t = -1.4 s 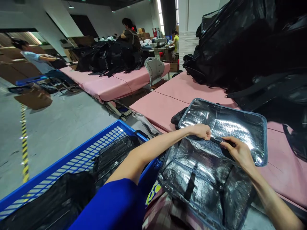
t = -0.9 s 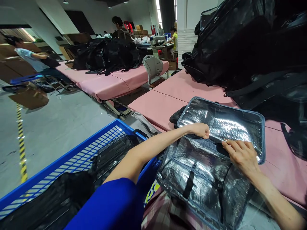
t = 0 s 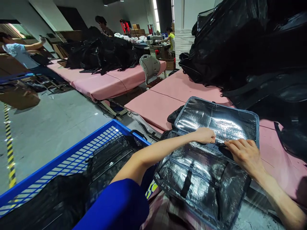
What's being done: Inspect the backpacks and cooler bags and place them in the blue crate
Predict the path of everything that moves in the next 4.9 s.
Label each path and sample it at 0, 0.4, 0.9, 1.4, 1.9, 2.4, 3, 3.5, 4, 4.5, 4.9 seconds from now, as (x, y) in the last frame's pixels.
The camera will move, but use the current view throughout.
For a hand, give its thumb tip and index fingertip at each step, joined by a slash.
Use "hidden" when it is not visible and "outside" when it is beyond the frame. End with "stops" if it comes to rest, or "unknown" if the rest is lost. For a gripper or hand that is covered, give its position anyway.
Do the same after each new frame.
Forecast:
camouflage cooler backpack with silver lining: (207, 161) (207, 161) (208, 161) (208, 164) (211, 162) (212, 158) (213, 156) (213, 155) (208, 152) (206, 150) (206, 151)
black thread snips: (223, 145) (224, 145) (231, 143) (215, 151) (224, 146) (214, 142) (220, 146) (213, 138) (193, 131) stops
left hand: (213, 141)/(211, 143) (213, 141)/(211, 143) (210, 139)/(209, 142) (202, 144)/(203, 152) (202, 143)/(204, 153) (204, 142)/(206, 152) (205, 142)/(205, 152) (197, 138)/(194, 147) stops
right hand: (229, 146)/(225, 143) (229, 146)/(227, 143) (230, 145)/(229, 142) (226, 155)/(215, 151) (220, 152)/(221, 143) (219, 144)/(217, 141) (223, 149)/(221, 146) (214, 142)/(213, 137) (196, 132)/(194, 131) (195, 131)/(193, 130) (197, 133)/(194, 133)

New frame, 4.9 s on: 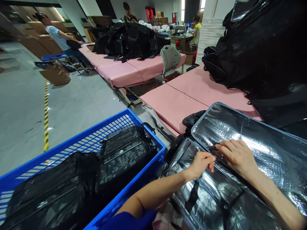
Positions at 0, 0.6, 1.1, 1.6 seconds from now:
left hand: (218, 157)/(212, 167) (218, 156)/(212, 167) (218, 157)/(212, 167) (195, 134)/(194, 136)
right hand: (221, 150)/(217, 148) (221, 153)/(219, 149) (221, 152)/(218, 150) (302, 180)/(306, 174)

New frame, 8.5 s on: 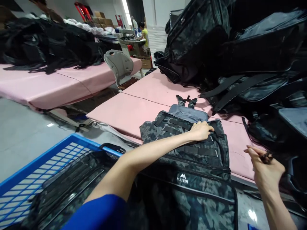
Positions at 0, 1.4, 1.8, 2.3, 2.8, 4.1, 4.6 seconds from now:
camouflage cooler backpack with silver lining: (185, 169) (189, 157) (191, 154) stops
black thread snips: hidden (239, 130) (233, 131) (229, 128) (232, 130) (230, 129) (234, 131)
left hand: (209, 133)/(213, 132) (224, 132)/(225, 130) (220, 124)/(219, 125) (219, 124)/(217, 125) (221, 124)/(218, 125) (220, 127)/(223, 127) (220, 128)/(222, 127)

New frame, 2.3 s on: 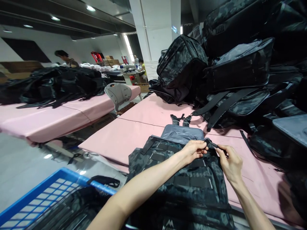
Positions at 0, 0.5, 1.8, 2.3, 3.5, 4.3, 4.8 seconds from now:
black thread snips: (220, 148) (223, 149) (219, 150) (225, 152) (221, 153) (220, 154) (234, 153)
left hand: (208, 144)/(206, 146) (209, 144)/(207, 146) (209, 148)/(213, 147) (209, 148)/(212, 147) (209, 149)/(210, 149) stops
right hand: (218, 149)/(217, 147) (220, 150)/(219, 147) (223, 153)/(223, 151) (222, 153)/(223, 150) (224, 156)/(225, 154) (221, 156)/(222, 154) (233, 148)/(229, 150)

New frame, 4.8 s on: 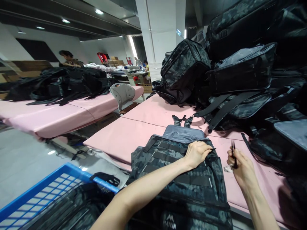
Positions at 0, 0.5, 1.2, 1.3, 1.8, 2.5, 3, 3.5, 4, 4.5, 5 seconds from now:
camouflage cooler backpack with silver lining: (180, 185) (179, 186) (179, 189) (181, 190) (165, 184) (153, 181) (152, 181) (153, 180) (152, 180) (149, 181) (149, 182)
black thread snips: (234, 153) (223, 152) (220, 156) (224, 159) (176, 148) (148, 145) (147, 146) (144, 146) (145, 146) (143, 142) (144, 147)
left hand: (211, 150)/(213, 149) (208, 149)/(214, 151) (202, 148)/(205, 149) (188, 144)/(191, 145) (145, 154)/(149, 146) (142, 153)/(146, 147) (143, 153)/(146, 147) (143, 152)/(147, 146) (143, 153)/(145, 147) stops
right hand: (233, 148)/(229, 151) (215, 154)/(217, 158) (215, 157)/(220, 162) (215, 158)/(221, 164) (171, 152)/(174, 149) (147, 146)/(150, 144) (148, 147)/(149, 145) (147, 146)/(146, 144) (146, 146)/(147, 144) (142, 147)/(145, 144) (145, 148)/(146, 146)

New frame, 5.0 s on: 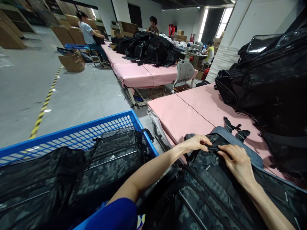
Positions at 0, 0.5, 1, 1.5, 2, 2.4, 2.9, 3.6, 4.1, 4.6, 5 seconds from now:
camouflage cooler backpack with silver lining: (213, 189) (213, 189) (213, 190) (214, 193) (242, 217) (233, 214) (239, 217) (241, 219) (241, 218) (244, 221) (238, 217)
black thread snips: (216, 149) (215, 152) (224, 150) (226, 146) outside outside outside outside outside outside outside
left hand: (209, 152)/(213, 147) (209, 152)/(213, 147) (212, 150)/(213, 145) (215, 164)/(203, 181) (240, 176)/(241, 178) (303, 216)/(301, 215) outside outside outside outside outside/(306, 225)
right hand: (219, 152)/(218, 149) (219, 153)/(217, 151) (215, 148)/(216, 152) (215, 147)/(218, 153) outside outside outside outside outside outside outside

